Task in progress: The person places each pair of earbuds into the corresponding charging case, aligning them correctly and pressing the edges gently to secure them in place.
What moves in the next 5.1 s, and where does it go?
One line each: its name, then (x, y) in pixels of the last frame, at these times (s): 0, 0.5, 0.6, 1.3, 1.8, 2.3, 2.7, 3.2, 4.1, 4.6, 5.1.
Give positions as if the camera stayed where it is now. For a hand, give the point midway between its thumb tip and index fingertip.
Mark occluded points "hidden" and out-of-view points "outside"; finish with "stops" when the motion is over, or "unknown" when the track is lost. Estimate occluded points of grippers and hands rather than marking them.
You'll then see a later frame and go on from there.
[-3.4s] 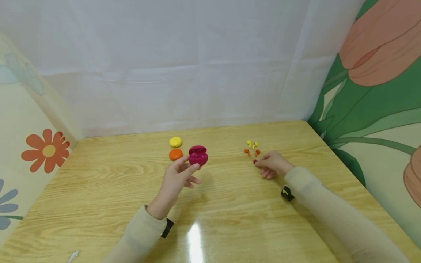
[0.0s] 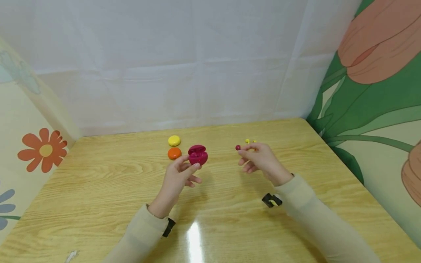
magenta earbud: (238, 148) (231, 147) (230, 147) (221, 146) (214, 146) (207, 146) (204, 146) (201, 150) hidden hidden hidden
right hand: (242, 153) (235, 153) (234, 153) (224, 152) (217, 151) (209, 152) (206, 152) (202, 155) (210, 149) (209, 145) (208, 145)

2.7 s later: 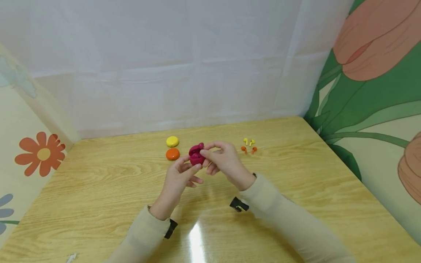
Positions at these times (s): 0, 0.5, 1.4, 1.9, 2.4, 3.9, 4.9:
magenta earbud charging case: (197, 156) (195, 154) (195, 155) (198, 155) (198, 155) (184, 159) (168, 168)
left hand: (202, 161) (200, 161) (198, 160) (200, 160) (200, 160) (186, 163) (165, 169)
right hand: (204, 152) (200, 155) (207, 149) (206, 145) (206, 145) (193, 157) (176, 166)

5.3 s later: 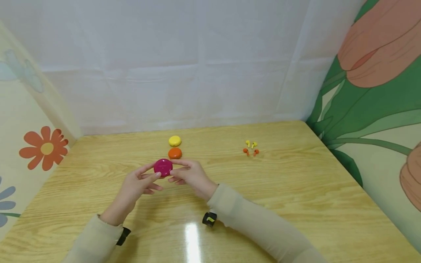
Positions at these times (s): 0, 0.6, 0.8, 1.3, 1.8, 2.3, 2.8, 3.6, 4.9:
magenta earbud charging case: (163, 168) (157, 172) (153, 173) (147, 175) (141, 178) (141, 180) (143, 181) (144, 179) (145, 177)
left hand: (160, 169) (152, 174) (149, 175) (142, 177) (140, 181) (140, 183) (141, 184) (138, 181) (139, 180)
right hand: (171, 167) (164, 171) (161, 173) (154, 176) (147, 179) (147, 181) (148, 183) (149, 182) (150, 179)

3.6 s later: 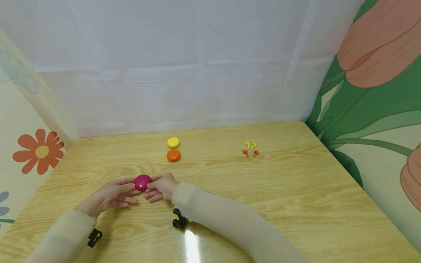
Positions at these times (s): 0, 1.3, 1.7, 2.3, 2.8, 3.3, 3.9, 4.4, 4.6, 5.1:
left hand: (136, 184) (137, 183) (129, 181) (145, 174) (158, 169) (165, 165) (168, 160) (171, 157) stops
right hand: (147, 185) (148, 182) (156, 179) (171, 170) (180, 164) (185, 161) (187, 156) (183, 155) (182, 155) (180, 154)

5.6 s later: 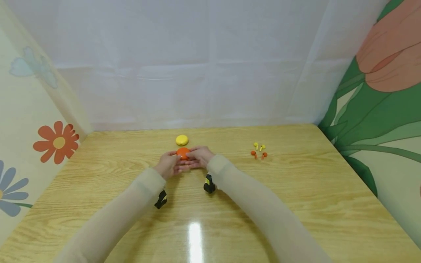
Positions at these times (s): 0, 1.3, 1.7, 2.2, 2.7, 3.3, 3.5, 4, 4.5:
orange earbud charging case: (183, 153) (192, 157) (195, 156) (199, 155) (202, 155) (205, 155) stops
left hand: (181, 155) (190, 158) (196, 160) (201, 160) (203, 160) (207, 160) stops
right hand: (189, 154) (198, 156) (202, 154) (206, 153) (208, 153) stops

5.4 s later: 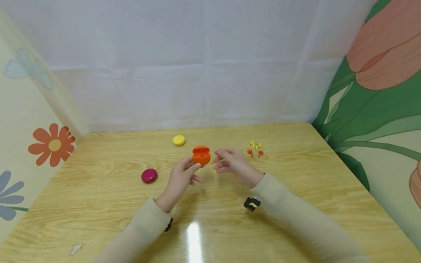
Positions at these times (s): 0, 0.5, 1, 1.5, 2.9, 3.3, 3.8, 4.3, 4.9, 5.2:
right hand: (218, 153) (235, 151) (252, 151) (259, 153) (261, 155) (263, 155) (261, 155) (260, 156) (264, 154) (266, 153)

